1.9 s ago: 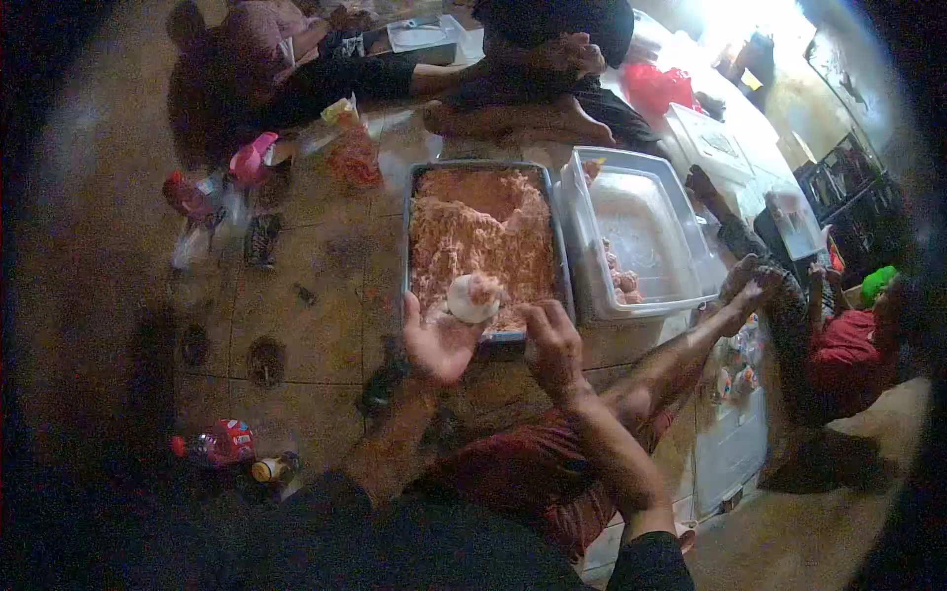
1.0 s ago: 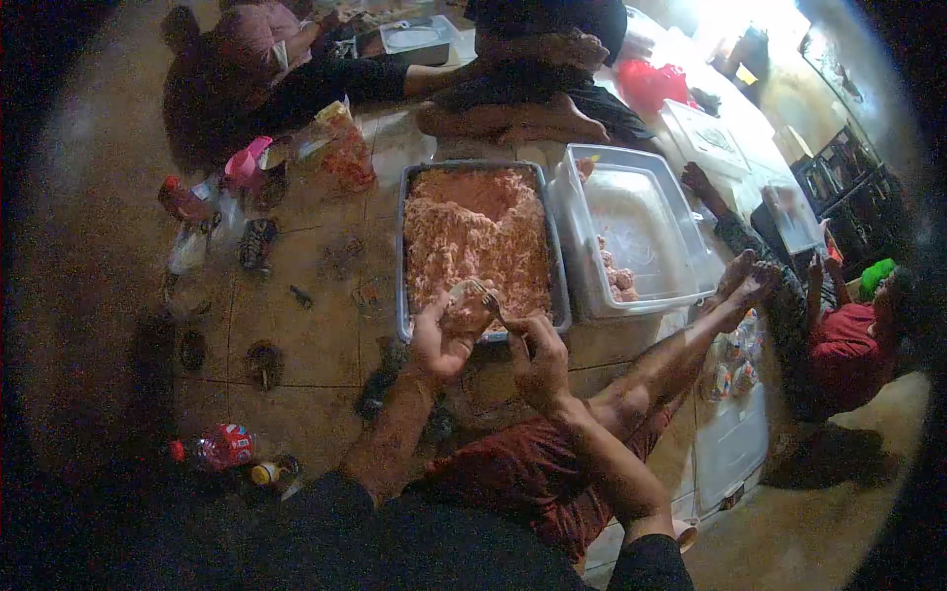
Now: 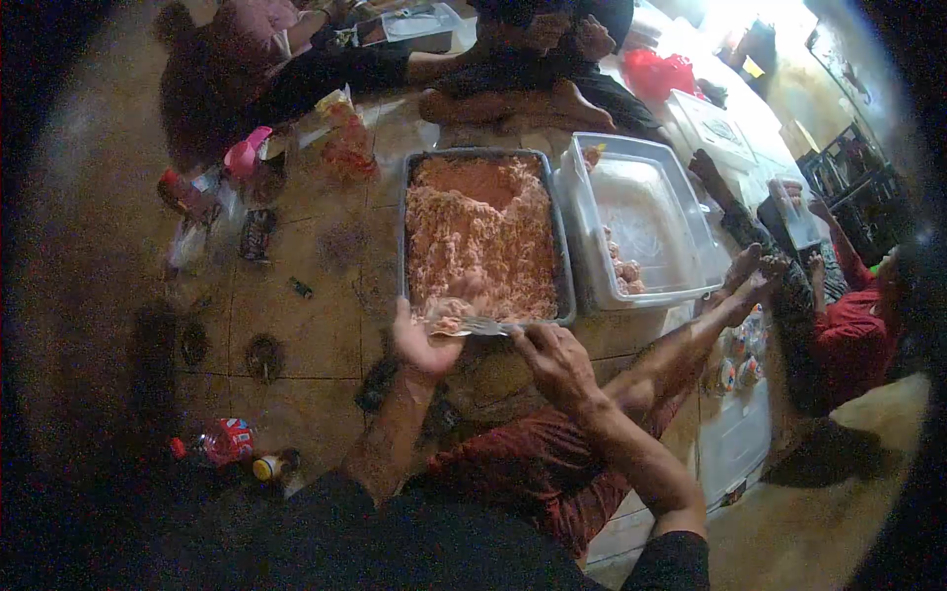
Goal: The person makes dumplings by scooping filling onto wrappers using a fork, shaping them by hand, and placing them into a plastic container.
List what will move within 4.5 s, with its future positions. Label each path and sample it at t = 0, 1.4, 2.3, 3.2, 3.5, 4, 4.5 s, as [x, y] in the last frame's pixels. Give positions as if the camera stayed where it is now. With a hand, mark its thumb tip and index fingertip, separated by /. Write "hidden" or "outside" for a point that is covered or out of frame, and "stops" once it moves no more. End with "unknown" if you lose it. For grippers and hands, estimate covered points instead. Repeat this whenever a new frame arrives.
metal fork: [497, 328] hidden [461, 309] [490, 310] [489, 314] [498, 305] [504, 288]
dumpling wrapper with filling: [447, 319] [351, 328] [422, 318] [447, 313] [461, 314] [451, 314] [447, 311]
left hand: [398, 289]/[462, 277] [307, 313]/[351, 300] [369, 284]/[442, 289] [403, 278]/[458, 273] [433, 297]/[459, 282] [426, 300]/[453, 284] [388, 289]/[454, 283]
right hand: [536, 352]/[514, 326] [443, 300]/[434, 286] [486, 324]/[474, 308] [524, 330]/[523, 318] [518, 339]/[512, 323] [517, 325]/[515, 308] [527, 303]/[524, 294]

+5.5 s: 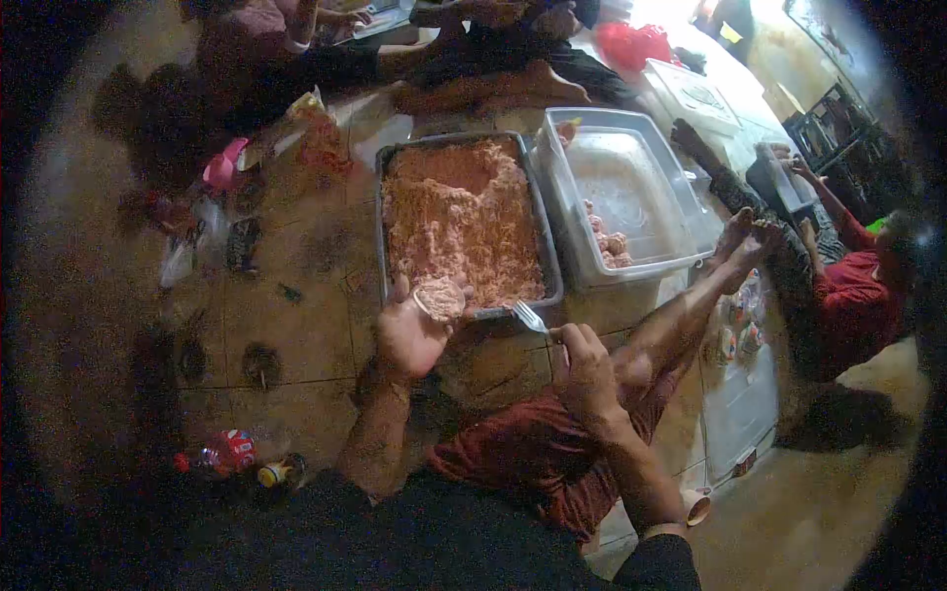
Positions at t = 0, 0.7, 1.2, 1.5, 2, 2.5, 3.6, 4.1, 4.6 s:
metal fork: [539, 325] [510, 314] [541, 313] [552, 315] [526, 327] [526, 329] [520, 332] [522, 347] [534, 342]
dumpling wrapper with filling: [440, 298] [471, 315] [481, 315] [514, 324] [485, 300] [472, 295] [485, 310] [471, 323] [462, 308]
left hand: [396, 276]/[455, 274] [414, 275]/[480, 278] [439, 268]/[502, 275] [504, 311]/[516, 286] [508, 318]/[503, 291] [468, 300]/[476, 287] [520, 332]/[497, 304] [502, 353]/[493, 315] [490, 329]/[486, 300]
right hand: [562, 347]/[560, 337] [537, 338]/[527, 321] [553, 325]/[553, 316] [527, 329]/[521, 319] [526, 339]/[519, 331] [533, 347]/[522, 339] [533, 355]/[520, 338] [525, 371]/[516, 362] [545, 373]/[536, 354]

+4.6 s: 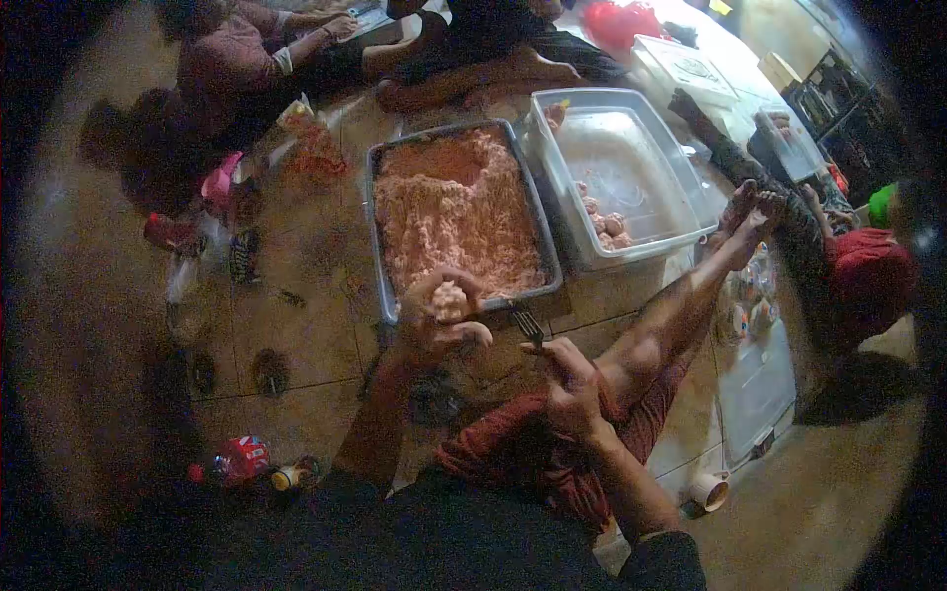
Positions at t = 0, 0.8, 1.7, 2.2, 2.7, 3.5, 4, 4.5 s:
metal fork: [531, 331] [549, 332] [551, 338] [521, 339] [535, 340] [538, 306] [509, 321] [558, 310]
dumpling wrapper with filling: [450, 301] [480, 323] [494, 325] [490, 327] [475, 313] [465, 311] [487, 310] [458, 317]
left hand: [478, 321]/[476, 291] [513, 344]/[496, 302] [529, 342]/[517, 322] [522, 347]/[506, 325] [507, 321]/[500, 305] [503, 324]/[492, 299] [503, 317]/[498, 296] [492, 334]/[483, 318]
right hand: [544, 362]/[533, 344] [573, 354]/[570, 341] [558, 364]/[562, 353] [551, 357]/[551, 350] [561, 355]/[562, 349] [547, 315]/[548, 311] [533, 331]/[534, 322] [567, 325]/[570, 326]

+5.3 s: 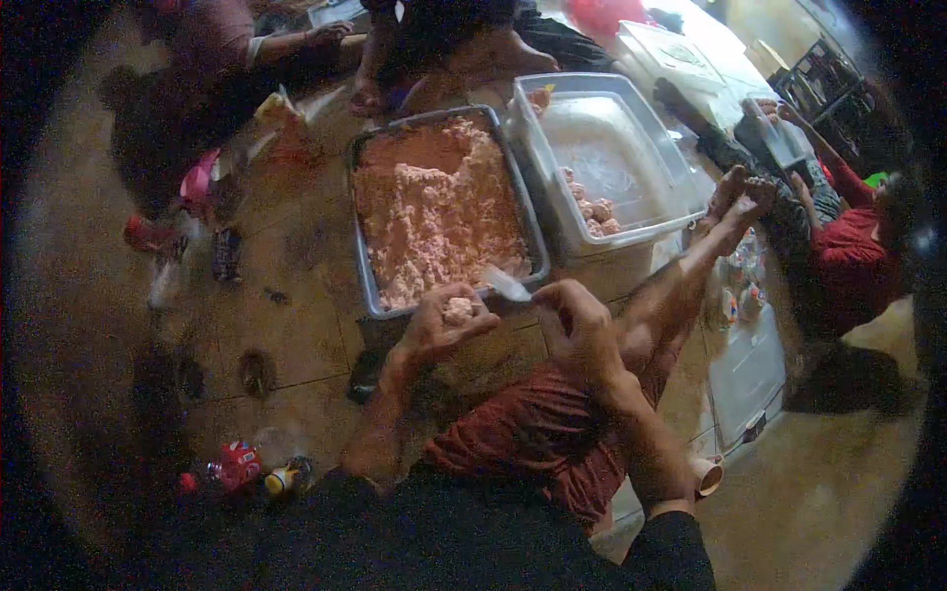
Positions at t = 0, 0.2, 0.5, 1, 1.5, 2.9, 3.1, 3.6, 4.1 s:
metal fork: [515, 291] [504, 314] [502, 316] [523, 307] [519, 274] [518, 256] [518, 256] [495, 248] [534, 249]
dumpling wrapper with filling: [459, 310] [464, 309] [467, 305] [459, 303] [430, 304] [590, 185] stops
left hand: [490, 322]/[475, 309] [490, 319]/[477, 306] [499, 318]/[483, 302] [491, 312]/[472, 301] [468, 315]/[454, 298] [406, 276]/[470, 255] [378, 269]/[464, 249] [335, 288]/[417, 262] [440, 344]/[444, 329]
right hand: [550, 308]/[546, 295] [535, 340]/[531, 325] [532, 332]/[530, 323] [543, 333]/[546, 321] [545, 297]/[547, 286] [582, 176]/[589, 177] [528, 240]/[525, 235] [518, 252]/[513, 241] [548, 271]/[554, 263]

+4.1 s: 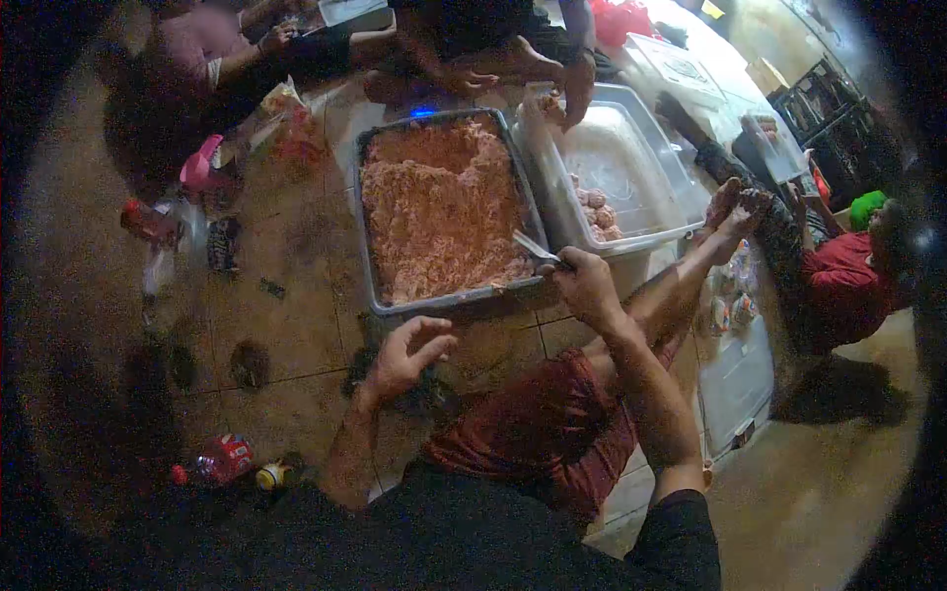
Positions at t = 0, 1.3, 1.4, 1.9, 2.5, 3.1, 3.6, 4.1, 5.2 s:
metal fork: [540, 251] hidden hidden hidden [542, 263] [491, 222] [442, 250] [444, 241] [477, 314]
dumpling wrapper with filling: hidden hidden hidden hidden hidden [464, 365] [461, 360] [460, 361] [427, 302]
blue-grey cloth rag: [397, 387] [372, 364] [378, 372] [404, 349] [359, 378] stops
left hand: [445, 341]/[448, 327] [365, 367]/[337, 353] [358, 351]/[334, 333] [388, 412]/[357, 391] [482, 359]/[474, 346] [475, 362]/[464, 350] [466, 344]/[461, 346] [458, 349]/[467, 356] [370, 266]/[439, 254]
right hand: [552, 273]/[558, 266] [394, 399]/[381, 363] [393, 415]/[380, 372] [394, 360]/[403, 331] [561, 279]/[563, 272] [504, 229]/[506, 220] [470, 240]/[459, 239] [469, 255]/[448, 240] [503, 344]/[495, 325]

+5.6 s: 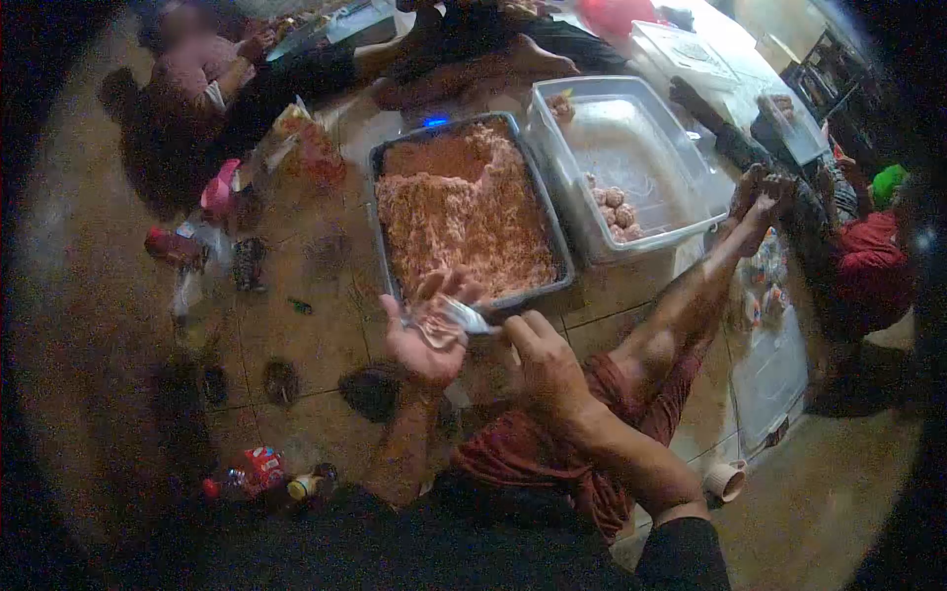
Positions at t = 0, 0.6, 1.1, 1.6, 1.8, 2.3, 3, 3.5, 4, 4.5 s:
metal fork: [476, 322] [485, 268] [476, 338] [486, 349] [496, 337] [492, 354] [498, 321] [512, 314] stops
dumpling wrapper with filling: [438, 325] [463, 390] [451, 327] [453, 337] [462, 344] [451, 338] [467, 349] [456, 306] [438, 306] [437, 304]
left hand: [381, 296]/[446, 277] [432, 351]/[481, 362] [395, 300]/[447, 279] [400, 300]/[456, 290] [413, 300]/[475, 299] [414, 301]/[463, 298] [451, 312]/[485, 304] [480, 309]/[477, 292] [474, 310]/[454, 302] [474, 320]/[458, 305]
right hand: [508, 351]/[506, 336] [507, 283]/[494, 269] [510, 358]/[493, 336] [515, 368]/[513, 354] [526, 358]/[527, 344] [520, 372]/[515, 358] [479, 351]/[482, 328] [518, 335]/[511, 325] [523, 339]/[513, 332] [530, 333]/[520, 316]

